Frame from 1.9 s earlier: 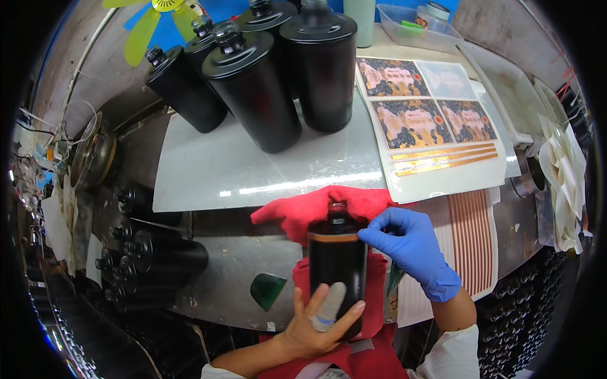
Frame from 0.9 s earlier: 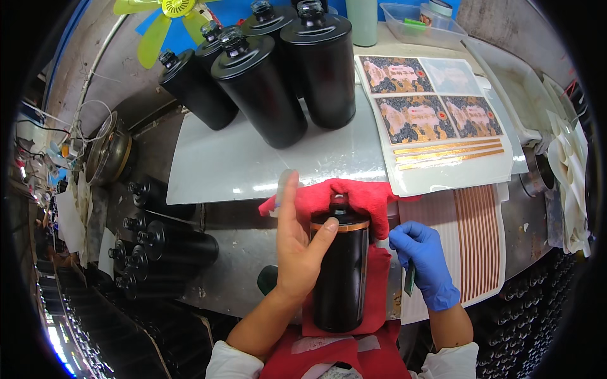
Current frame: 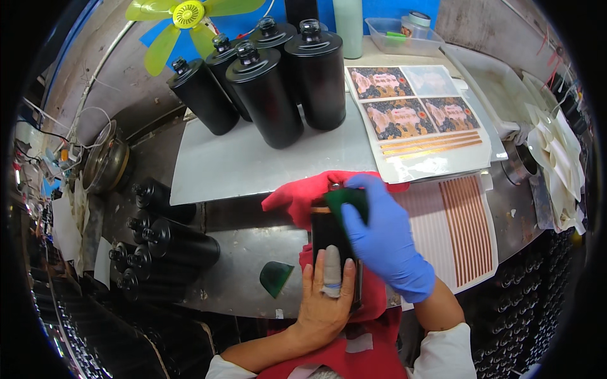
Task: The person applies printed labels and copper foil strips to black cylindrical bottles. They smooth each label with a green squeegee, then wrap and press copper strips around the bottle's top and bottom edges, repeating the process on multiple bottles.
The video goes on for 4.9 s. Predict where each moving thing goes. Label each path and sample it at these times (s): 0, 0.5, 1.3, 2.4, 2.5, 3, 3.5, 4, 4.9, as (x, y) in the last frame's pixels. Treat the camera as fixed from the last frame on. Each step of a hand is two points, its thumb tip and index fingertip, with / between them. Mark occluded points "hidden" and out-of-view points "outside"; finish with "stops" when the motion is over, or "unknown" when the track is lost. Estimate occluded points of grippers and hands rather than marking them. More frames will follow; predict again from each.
black bottle with printed label: (332, 244) (337, 247) (334, 256) (341, 246) (327, 247) (338, 258) (346, 254) (345, 251) (339, 254)
green squeegee: (347, 206) (367, 213) (375, 218) (403, 256) (397, 243) (335, 193) (407, 234) (436, 216) (474, 189)
copper foil strip: (322, 210) (331, 212) (333, 211) (339, 185) (322, 187) (337, 195) (353, 204) (349, 194) (332, 210)
left hand: (361, 307)/(352, 264) (359, 318)/(352, 280) (341, 316)/(322, 273) (332, 305)/(290, 256) (336, 300)/(292, 239) (342, 289)/(331, 248) (351, 296)/(321, 251) (350, 303)/(315, 253) (341, 299)/(311, 257)
right hand: (351, 208)/(356, 186) (366, 207)/(374, 186) (378, 206)/(387, 190) (399, 239)/(404, 231) (403, 235)/(408, 218) (345, 188)/(353, 173) (407, 221)/(408, 209) (471, 224)/(462, 227) (480, 160)/(476, 145)

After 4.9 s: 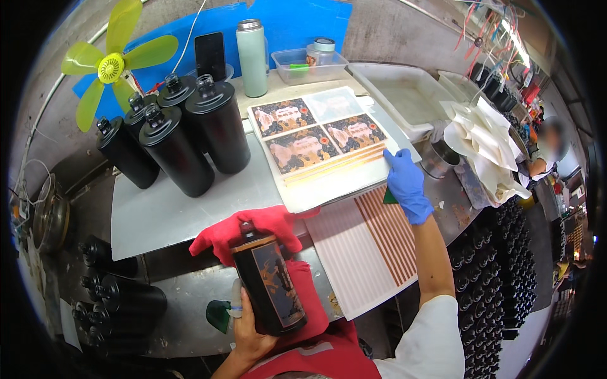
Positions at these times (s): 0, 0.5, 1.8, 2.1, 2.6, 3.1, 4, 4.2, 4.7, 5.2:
green squeegee: (391, 195) (392, 225) hidden (406, 339) (382, 321) (381, 316) (372, 315) (368, 319) (382, 321) (382, 317)
copper foil strip: (254, 244) (254, 243) (242, 254) (242, 254) (242, 254) (242, 254) (254, 241) stops
copper foil strip: (337, 169) (375, 185) hidden (330, 321) (314, 317) (312, 318) (306, 321) (300, 325) (309, 323) (307, 322)
left hand: (284, 322)/(243, 289) (285, 319)/(241, 288) (343, 332)/(356, 322) (285, 351)/(289, 345) (276, 334)/(273, 333) (276, 330)/(261, 328) (296, 330)/(258, 293) (295, 335)/(240, 294) (275, 330)/(246, 291) (284, 329)/(249, 291)
right hand: (392, 167)/(386, 154) (387, 200)/(387, 191) (382, 308)/(381, 296) (374, 314)/(374, 312) (355, 301)/(359, 300) (353, 297)/(358, 297) (340, 301)/(347, 298) (336, 307)/(339, 304) (352, 310)/(353, 306) (351, 301)/(353, 299)

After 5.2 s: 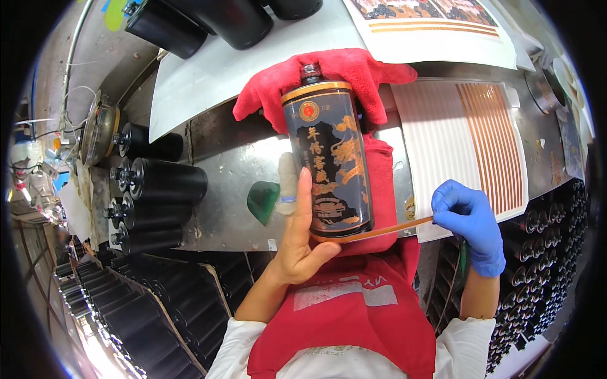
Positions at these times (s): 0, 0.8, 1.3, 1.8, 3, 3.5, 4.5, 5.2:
green squeegee: (464, 258) (431, 255) (426, 257) (405, 269) (396, 270) (428, 224) (392, 235) (365, 246)
copper foil strip: (372, 234) (353, 238) (354, 237) (344, 238) (345, 236) (340, 236) (329, 236) (333, 240)
left hand: (337, 237)/(301, 169) (345, 253)/(283, 173) (355, 240)/(318, 173) (358, 248)/(319, 173) (340, 231)/(291, 164) (345, 237)/(291, 165) (325, 227)/(283, 169) (339, 233)/(315, 174)
right hand: (434, 220)/(438, 218) (399, 225)/(404, 220) (391, 224)/(396, 222) (368, 234)/(374, 231) (364, 224)/(370, 221) (438, 201)/(431, 193) (384, 234)/(396, 210) (368, 244)/(379, 216)

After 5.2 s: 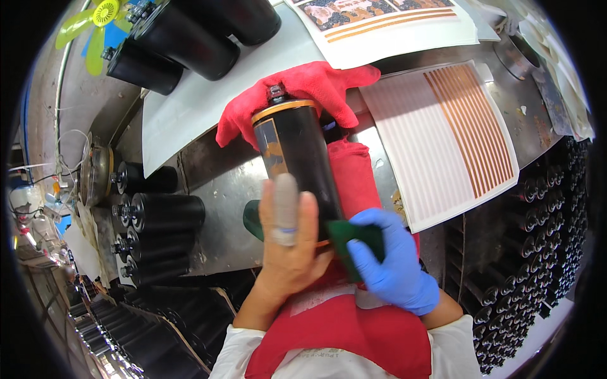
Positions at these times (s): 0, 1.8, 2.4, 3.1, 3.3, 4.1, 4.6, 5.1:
black bottle with printed label: (298, 166) (303, 174) (411, 271) (507, 271) (505, 261) hidden hidden hidden
black cylindrical bottle: (192, 40) (192, 40) (192, 40) (192, 40) (192, 40) (192, 40) (174, 45) (317, 167)
green squeegee: (353, 244) (332, 110) (450, 280) (505, 269) (502, 261) (516, 204) (413, 158) (379, 223)
left hand: (330, 237)/(294, 186) (317, 255)/(257, 189) (196, 232)/(198, 201) (265, 211)/(269, 179) (410, 244)/(430, 223) (380, 154)/(218, 58) (205, 41)/(159, 48) (315, 177)/(288, 138)
right hand: (356, 242)/(362, 215) (289, 76)/(296, 79) (454, 244)/(446, 212) (517, 259)/(513, 266) (513, 256)/(511, 260) (529, 174)/(529, 172) (375, 112)/(372, 102) (347, 194)/(351, 143)

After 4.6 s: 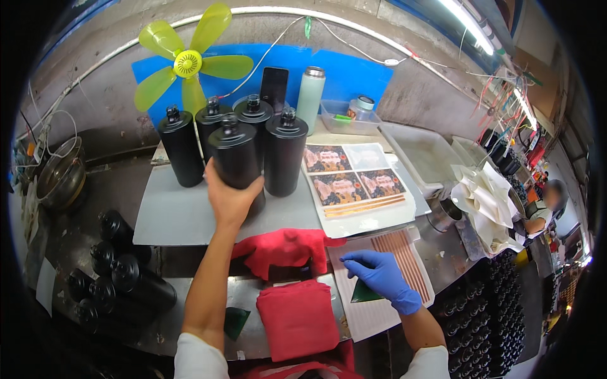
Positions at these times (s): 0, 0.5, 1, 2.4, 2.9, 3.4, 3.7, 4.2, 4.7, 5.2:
black cylindrical bottle: (237, 165) (301, 292) stops
green squeegee: (365, 291) (337, 330) (327, 330) (423, 259) (413, 199) (406, 192) (423, 277) (348, 312) (338, 293) (335, 292)
printed decorative label: (380, 183) (380, 183) (380, 183) (380, 183) (386, 183) (385, 168) (358, 246) (304, 309) (299, 294) (299, 291)
left hand: (263, 181)/(224, 156) (306, 297)/(282, 269) (289, 302)/(277, 276) (294, 297)/(281, 270) (302, 299)/(278, 266) (305, 297)/(282, 265) (292, 301)/(260, 266) (284, 295)/(284, 285) (276, 272)/(276, 272) (275, 264)/(275, 267)
right hand: (349, 266)/(346, 259) (319, 311)/(323, 281) (316, 310)/(318, 286) (417, 234)/(418, 228) (399, 184)/(406, 189) (398, 160)/(400, 154) (397, 244)/(398, 229) (321, 286)/(319, 277) (314, 267)/(315, 266) (314, 264)/(315, 265)

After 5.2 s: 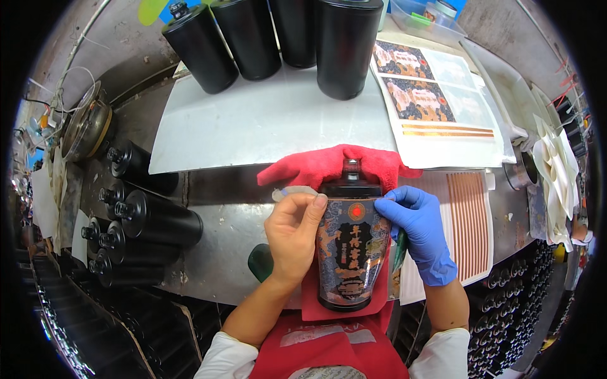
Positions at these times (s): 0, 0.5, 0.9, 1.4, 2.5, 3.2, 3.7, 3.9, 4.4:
black cylindrical bottle: (349, 244) (349, 244) (349, 244) (349, 244) (347, 242) (347, 241) (348, 238) (343, 239) (335, 240)
green squeegee: (399, 249) (400, 250) (395, 314) (396, 306) (374, 301) (360, 338) (365, 346) (361, 342) (366, 335)
printed decorative label: (352, 249) (352, 247) (352, 246) (348, 242) (348, 245) (348, 245) (349, 244) (342, 241) (332, 239)
left hand: (322, 200)/(323, 202) (319, 201)/(321, 204) (324, 280)/(315, 282) (315, 279)/(311, 269) (349, 249)/(316, 196) (335, 302)/(307, 228) (342, 324)/(318, 258) (340, 319)/(307, 253) (334, 298)/(306, 252)
right hand: (378, 204)/(379, 204) (382, 201)/(381, 201) (374, 280)/(378, 275) (379, 273)/(380, 266) (351, 274)/(380, 198) (340, 326)/(380, 254) (341, 327)/(381, 265) (335, 323)/(377, 257) (336, 320)/(377, 247)

